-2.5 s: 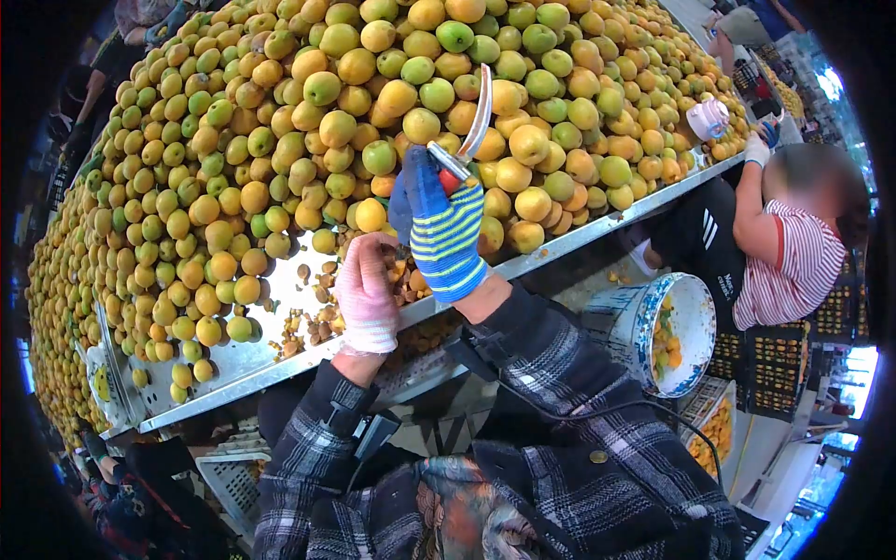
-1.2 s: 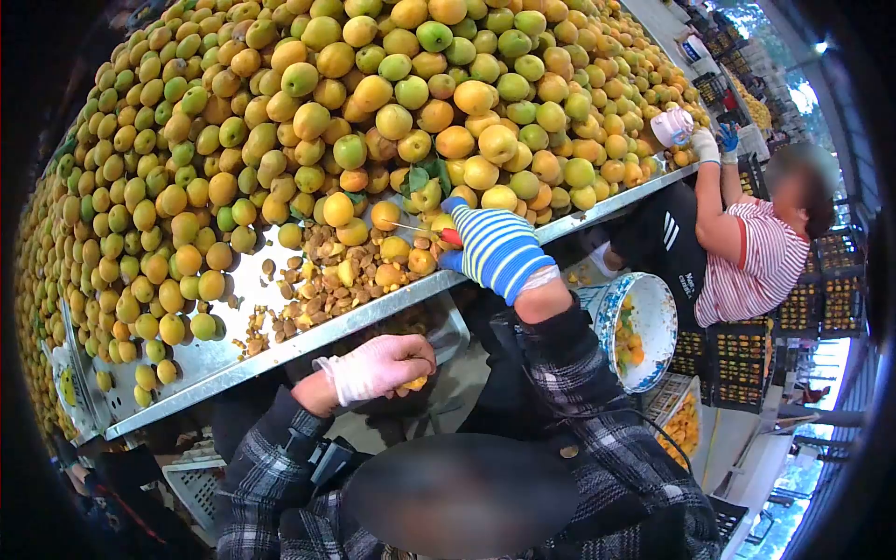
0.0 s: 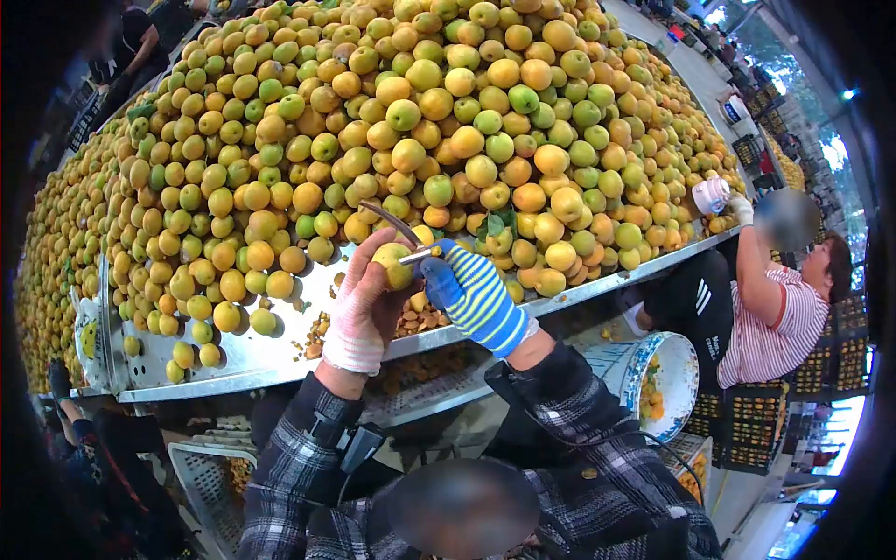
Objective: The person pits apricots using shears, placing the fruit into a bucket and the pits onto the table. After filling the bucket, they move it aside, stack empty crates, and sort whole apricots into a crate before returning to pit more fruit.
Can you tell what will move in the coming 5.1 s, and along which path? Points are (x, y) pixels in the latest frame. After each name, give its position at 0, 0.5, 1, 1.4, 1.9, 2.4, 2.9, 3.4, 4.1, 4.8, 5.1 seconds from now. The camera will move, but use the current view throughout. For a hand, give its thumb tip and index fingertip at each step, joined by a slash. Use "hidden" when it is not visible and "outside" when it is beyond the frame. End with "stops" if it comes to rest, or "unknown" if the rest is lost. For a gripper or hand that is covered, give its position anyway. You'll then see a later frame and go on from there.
curved pitting knife with red handle: (420, 251) (428, 254) (422, 260) (424, 261) (428, 268) (425, 261) (430, 259) (436, 257) (414, 266) (424, 262) (428, 257)
yellow-green apricot: (393, 266) (398, 261) (396, 257) (398, 252) (409, 251) (396, 238) (401, 235) (412, 238) (387, 246) (408, 236) (408, 232)
left hand: (374, 265)/(391, 233) (396, 262)/(400, 236) (397, 258)/(397, 227) (387, 263)/(384, 212) (405, 265)/(399, 207) (404, 248)/(400, 221) (390, 238)/(415, 221) (397, 240)/(416, 227) (382, 238)/(397, 237) (404, 237)/(407, 220) (387, 230)/(413, 222)
right hand: (421, 265)/(420, 262) (420, 265)/(433, 266) (436, 247)/(432, 285) (425, 275)/(430, 271) (423, 283)/(440, 283) (422, 277)/(436, 260) (425, 274)/(435, 260) (428, 272)/(438, 250) (408, 282)/(420, 268) (417, 281)/(416, 278) (423, 270)/(441, 264)

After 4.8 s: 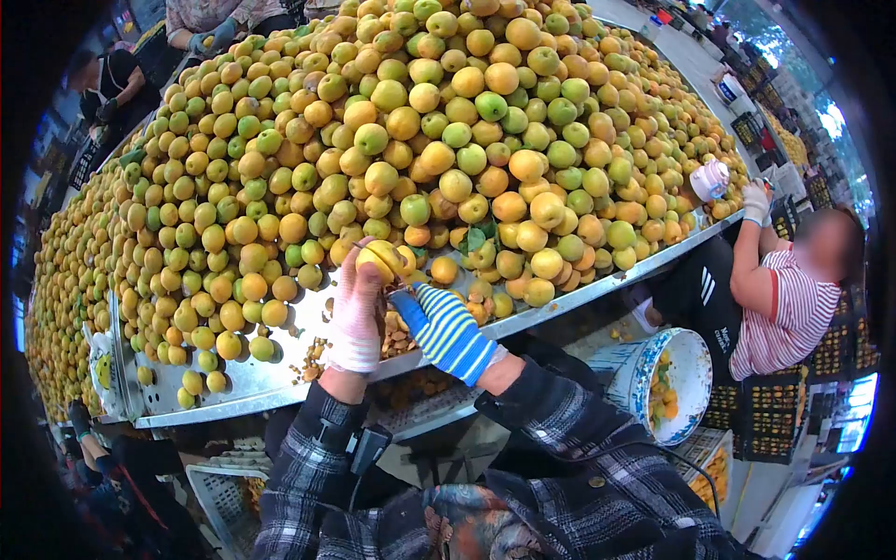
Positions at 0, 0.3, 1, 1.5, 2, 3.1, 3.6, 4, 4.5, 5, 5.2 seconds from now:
curved pitting knife with red handle: (402, 284) (404, 279) (398, 282) (434, 264) hidden (391, 272) (400, 283) (384, 270) (436, 234) (404, 267) (405, 267)
yellow-green apricot: (378, 262) (377, 258) (367, 259) (407, 276) (397, 275) (373, 286) (376, 284) (359, 291) (387, 277) (367, 284) (383, 285)
left hand: (372, 264)/(378, 245) (354, 259)/(384, 247) (370, 272)/(353, 239) (416, 299)/(403, 249) (363, 274)/(383, 255) (361, 282)/(361, 275) (355, 261)/(385, 257) (325, 268)/(369, 264) (350, 284)/(376, 273) (354, 279)/(373, 262) (377, 287)/(385, 270)
right hand: (394, 304)/(396, 301) (399, 293)/(419, 285) (390, 298)/(408, 297) (403, 279)/(415, 248) (394, 290)/(409, 259) (374, 275)/(370, 279) (387, 290)/(405, 278) (364, 283)/(374, 270) (419, 255)/(410, 262) (389, 302)/(408, 264) (392, 300)/(409, 268)

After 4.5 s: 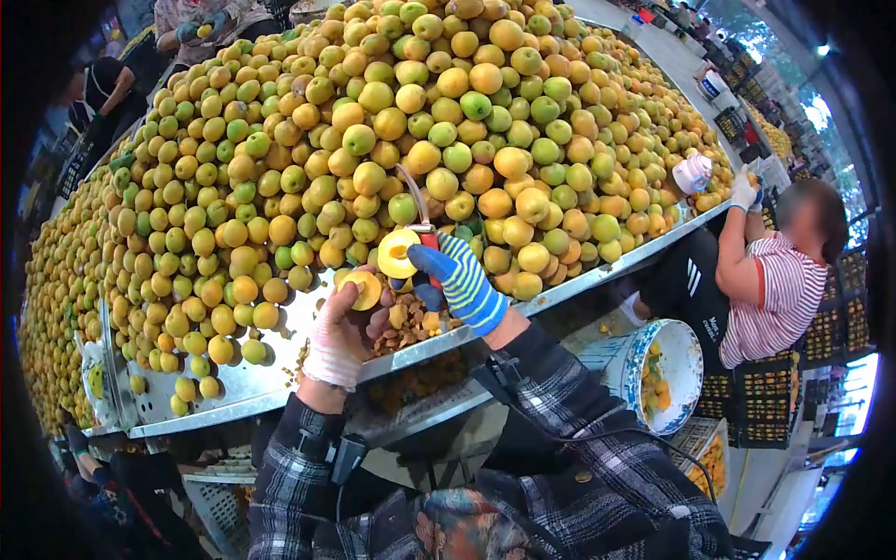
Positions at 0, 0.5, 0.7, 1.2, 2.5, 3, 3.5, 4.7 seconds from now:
curved pitting knife with red handle: (426, 230) (394, 264) (395, 264) (448, 231) (467, 221) (475, 200) (381, 347) (384, 275)
yellow-green apricot: (378, 273) (359, 281) (374, 282) (398, 306) (411, 314) (392, 302) (388, 354) hidden
yellow-orange apricot: (392, 258) (392, 258) (392, 258) (392, 258) (392, 258) (392, 258) (392, 258) (367, 290)
left hand: (342, 280)/(367, 270) (346, 276)/(364, 260) (368, 284)/(376, 267) (390, 298)/(401, 273) (385, 283)/(410, 293) (344, 271)/(397, 281) (369, 287)/(403, 300) (346, 296)/(365, 278)
right hand: (409, 250)/(400, 258) (380, 298)/(398, 260) (383, 296)/(399, 265) (420, 238)/(426, 245) (455, 205)/(457, 254) (449, 201)/(444, 244) (391, 344)/(387, 321) (360, 282)/(379, 294)

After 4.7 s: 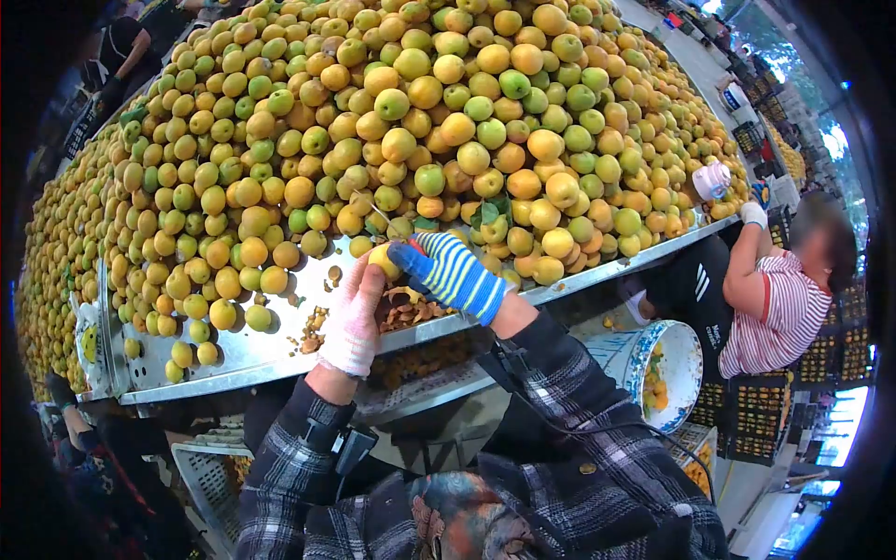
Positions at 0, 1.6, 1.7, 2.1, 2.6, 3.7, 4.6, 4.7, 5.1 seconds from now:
curved pitting knife with red handle: (410, 245) (407, 254) (408, 253) (410, 262) (406, 267) (403, 259) (425, 244) (412, 254) (452, 215)
yellow-orange apricot: (386, 260) (368, 251) (369, 250) (374, 250) (375, 251) (376, 247) (395, 261) (404, 267) (379, 252)
left hand: (370, 263)/(388, 247) (338, 241)/(374, 237) (338, 241)/(376, 237) (349, 237)/(388, 235) (378, 256)/(378, 241) (388, 251)/(384, 227) (387, 256)/(401, 241) (401, 268)/(404, 243) (363, 251)/(372, 212)
right hand: (385, 249)/(401, 264) (399, 282)/(406, 281) (400, 280)/(405, 278) (406, 279)/(419, 271) (403, 282)/(419, 279) (397, 274)/(413, 266) (402, 280)/(418, 238) (400, 292)/(409, 246) (428, 228)/(431, 227)

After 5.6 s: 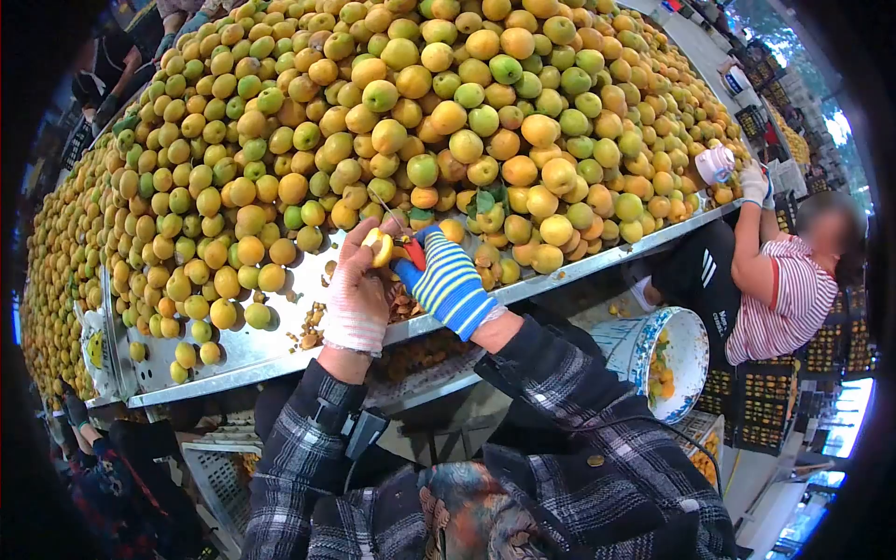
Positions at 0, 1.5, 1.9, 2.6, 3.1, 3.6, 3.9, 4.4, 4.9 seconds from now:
curved pitting knife with red handle: (405, 239) (491, 185) (497, 195) (557, 168) (536, 168) (551, 165) (552, 166) (535, 257) (577, 195)
yellow-orange apricot: (378, 248) (412, 263) (414, 274) (418, 294) (449, 374) (425, 374) (421, 382) (410, 372) hidden
left hand: (365, 246)/(377, 219) (387, 236)/(419, 262) (417, 250)/(426, 257) (394, 250)/(431, 284) (448, 332)/(464, 363) (431, 355)/(437, 362) (427, 366)/(427, 367) (413, 356)/(413, 358) (411, 321)/(397, 297)
right hand: (390, 266)/(415, 245) (456, 177)/(456, 211) (476, 175)/(472, 219) (537, 148)/(532, 193) (504, 156)/(509, 186) (509, 154)/(502, 160) (523, 161)/(515, 177) (541, 174)/(530, 181) (554, 198)/(540, 194)

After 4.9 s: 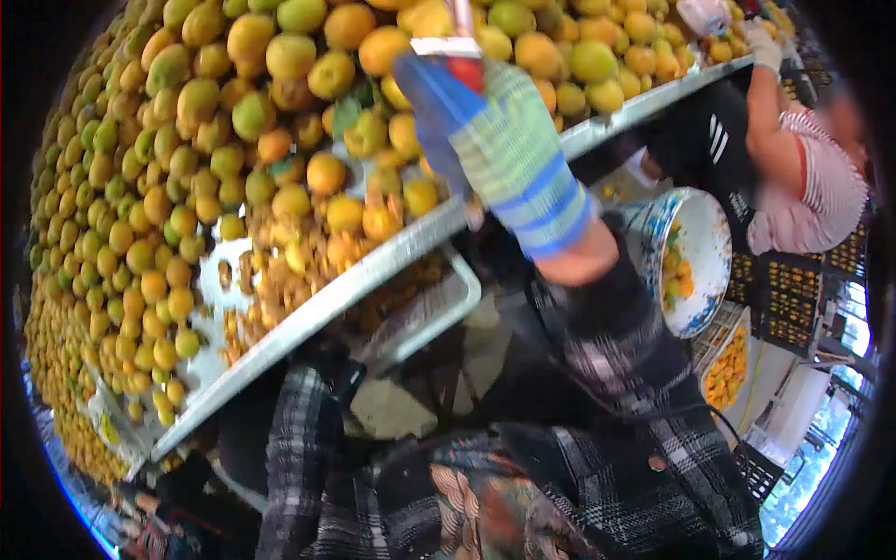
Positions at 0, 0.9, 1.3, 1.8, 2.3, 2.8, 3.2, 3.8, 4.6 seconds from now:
curved pitting knife with red handle: (463, 53) (461, 39) (433, 62) (366, 132) (317, 120) (272, 124) (248, 146) (256, 143) (244, 145)
left hand: (352, 275)/(331, 251) (361, 217)/(343, 193) (361, 208)/(341, 187) (359, 227)/(338, 203) (389, 350)/(367, 324) (213, 227)/(201, 212) (235, 211)/(212, 201) (154, 235)/(147, 241) (114, 269)/(147, 227)
right hand: (408, 74)/(392, 76) (425, 49)/(432, 90) (392, 78)/(399, 110) (341, 170)/(360, 151) (297, 157)/(338, 139) (238, 159)/(290, 137) (233, 177)/(278, 150) (239, 182)/(290, 157) (215, 194)/(256, 169)

